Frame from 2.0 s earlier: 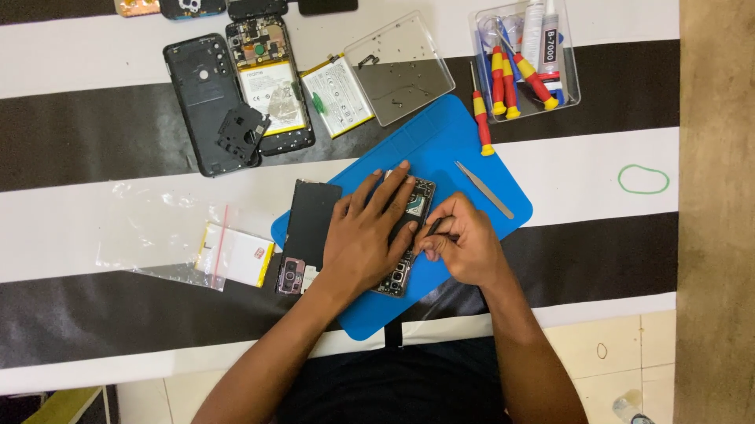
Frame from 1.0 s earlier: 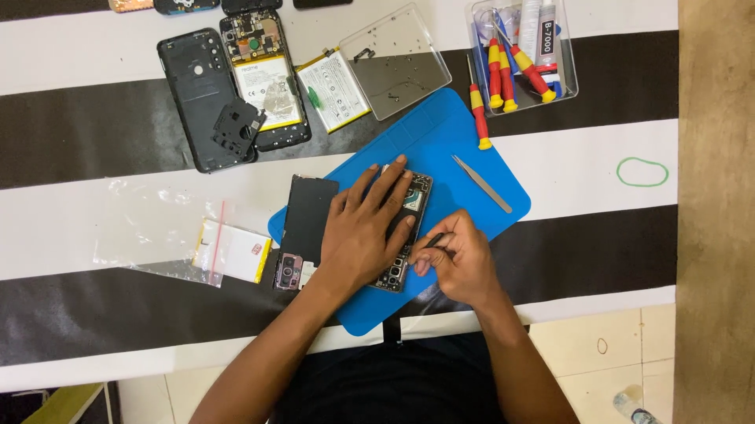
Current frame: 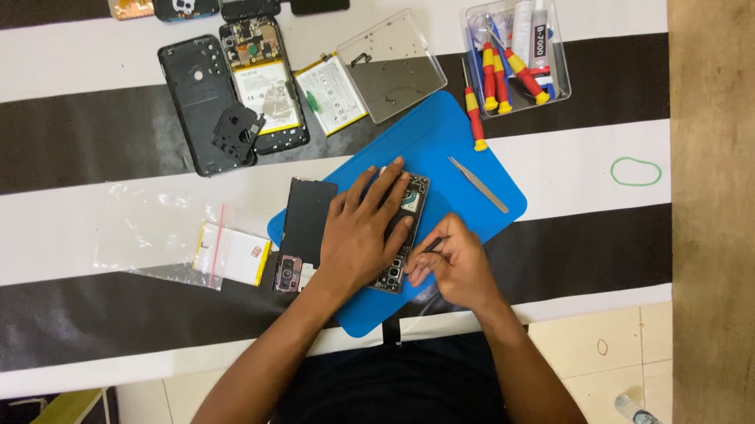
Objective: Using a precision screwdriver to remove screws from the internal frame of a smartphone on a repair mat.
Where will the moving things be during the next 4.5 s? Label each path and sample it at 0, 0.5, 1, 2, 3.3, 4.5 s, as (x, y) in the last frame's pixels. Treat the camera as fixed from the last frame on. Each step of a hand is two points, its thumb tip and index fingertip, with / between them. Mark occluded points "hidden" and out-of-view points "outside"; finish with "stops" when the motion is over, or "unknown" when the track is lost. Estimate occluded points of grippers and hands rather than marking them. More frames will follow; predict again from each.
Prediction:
black-handled precision tool: (429, 247) (429, 252) (430, 251) (449, 247) (459, 250) (446, 262)
left hand: (408, 217)/(409, 174) (408, 218)/(410, 174) (408, 217)/(409, 173) (408, 217)/(409, 175) (418, 250)/(421, 247) (405, 233)/(405, 207)
right hand: (416, 252)/(423, 247) (412, 259)/(420, 252) (414, 256)/(421, 251) (439, 241)/(453, 239) (459, 249)/(476, 245) (434, 258)/(445, 259)

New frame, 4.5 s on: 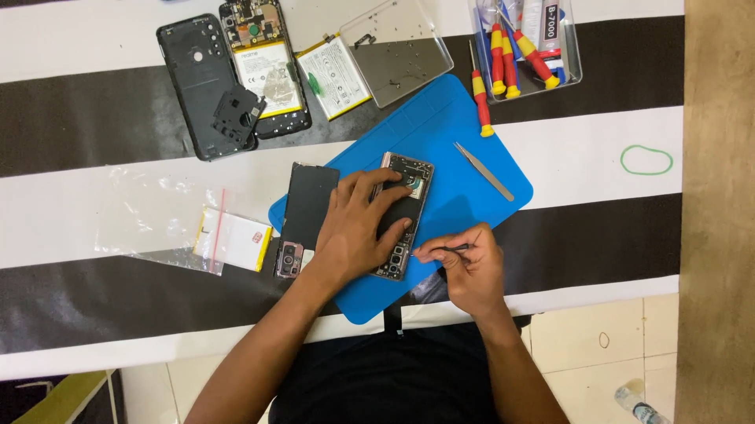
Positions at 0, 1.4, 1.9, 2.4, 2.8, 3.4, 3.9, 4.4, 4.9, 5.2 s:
bronze smartphone with exposed internals: (399, 217) (398, 183) stops
black-handled precision tool: (448, 250) (445, 207) (445, 205) (431, 198) (430, 199) (427, 206) (422, 212) (419, 217) stops
left hand: (407, 220)/(407, 194) (386, 264)/(370, 202) (376, 225)/(369, 204) (367, 219)/(354, 196) (369, 221)/(356, 199) (370, 218)/(360, 203) (372, 219)/(364, 205) stops
right hand: (436, 246)/(448, 247) (445, 203)/(446, 200) (448, 201)/(451, 201) (427, 194)/(434, 192) (428, 194)/(434, 194) (424, 203)/(429, 203) (419, 210)/(423, 207) (418, 213)/(421, 212) stops

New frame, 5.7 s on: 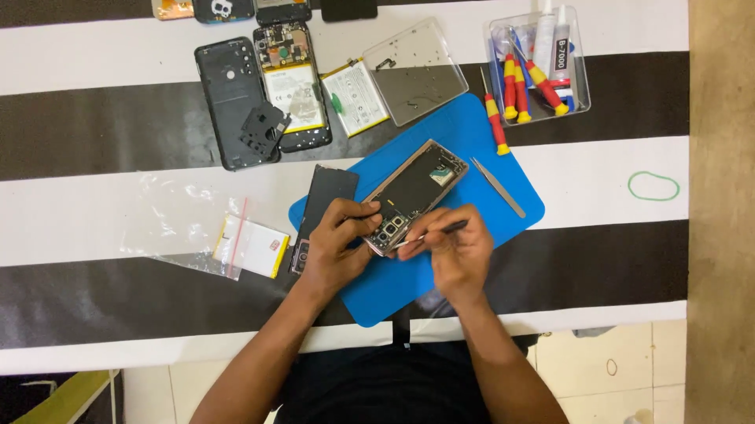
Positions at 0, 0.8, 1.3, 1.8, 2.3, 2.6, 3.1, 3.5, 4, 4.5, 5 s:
black-handled precision tool: (433, 234) (435, 231) (434, 235) (454, 219) (424, 236) (411, 249) (397, 243) (384, 250) hidden hidden hidden
left hand: (386, 231)/(382, 222) (388, 232)/(382, 221) (386, 229)/(383, 223) (376, 226)/(370, 210) (377, 228)/(365, 208) (381, 229)/(366, 210) (382, 232)/(366, 213) (380, 227)/(368, 211) (380, 221)/(369, 210) (382, 227)/(375, 213) (384, 232)/(376, 218)
right hand: (431, 230)/(434, 229) (437, 224)/(440, 225) (434, 229)/(438, 230) (455, 217)/(462, 219) (421, 237)/(425, 235) (403, 245)/(402, 237) (401, 249)/(396, 259) (389, 255)/(382, 274) (399, 259)/(391, 262) (394, 238)/(394, 233) (364, 241)/(371, 248)

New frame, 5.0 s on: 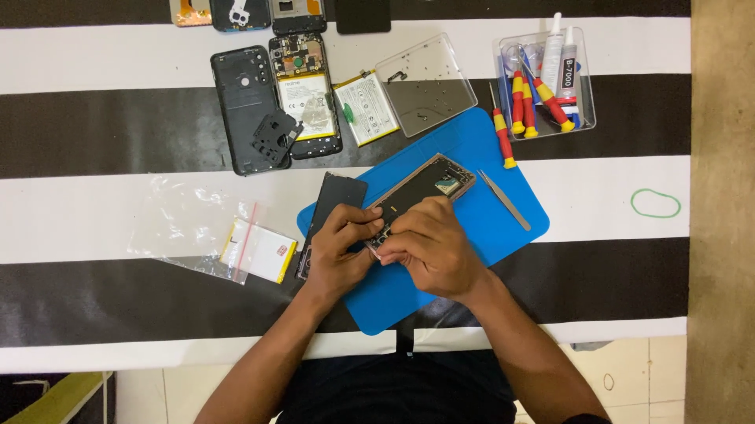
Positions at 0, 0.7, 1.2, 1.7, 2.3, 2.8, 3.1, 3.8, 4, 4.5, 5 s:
bronze smartphone with exposed internals: (419, 205) (413, 221) (401, 224) (391, 208) (384, 220) (398, 223) (412, 222) (407, 216) (407, 216) (409, 221) (410, 224)
black-handled precision tool: hidden (422, 255) (422, 255) (422, 255) (457, 235) (478, 196) (495, 164) (483, 184) (484, 185) (474, 184) (469, 190)
left hand: (392, 239)/(384, 225) (383, 259)/(380, 230) (398, 221)/(360, 156) (376, 177)/(420, 180) (370, 190)/(410, 160) (382, 175)/(444, 190) (405, 174)/(455, 184) (409, 189)/(442, 172) (417, 201)/(439, 171) (418, 210)/(421, 149) (421, 212)/(424, 158)
right hand: (374, 248)/(380, 255) (424, 242)/(442, 182) (420, 249)/(422, 234) (432, 260)/(440, 254) (453, 248)/(462, 244) (463, 191)/(463, 191) (497, 167)/(503, 163) (469, 176)/(469, 172) (471, 175)/(471, 174) (466, 174)/(464, 178) (457, 178)/(454, 183)

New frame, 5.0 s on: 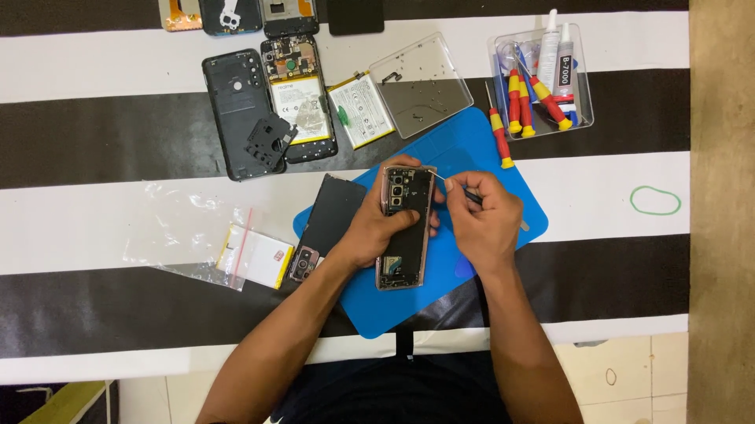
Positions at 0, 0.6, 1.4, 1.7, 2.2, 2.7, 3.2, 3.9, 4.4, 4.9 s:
black-handled precision tool: (465, 192) (469, 188) (468, 184) (470, 184) (468, 184) (465, 185) (454, 182) (470, 189) (453, 188) (453, 189)
left hand: (417, 214)/(419, 160) (418, 216)/(423, 163) (419, 217)/(424, 164) (421, 218)/(427, 165) (422, 221)/(430, 165) (422, 223)/(432, 167) (426, 224)/(436, 173) (425, 226)/(438, 172) (431, 229)/(443, 178) (427, 230)/(439, 181)

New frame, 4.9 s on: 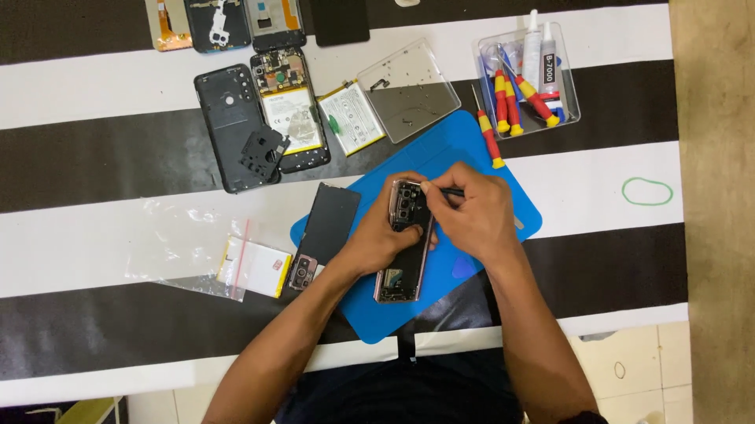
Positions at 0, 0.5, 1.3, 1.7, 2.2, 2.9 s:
black-handled precision tool: (446, 191) (453, 192) (467, 190) (470, 197) (459, 196) (464, 197)
right hand: (434, 186)/(432, 191) (435, 187)/(437, 193) (452, 180)/(453, 188) (457, 189)/(459, 195) (440, 190)/(446, 197) (443, 190)/(452, 196)

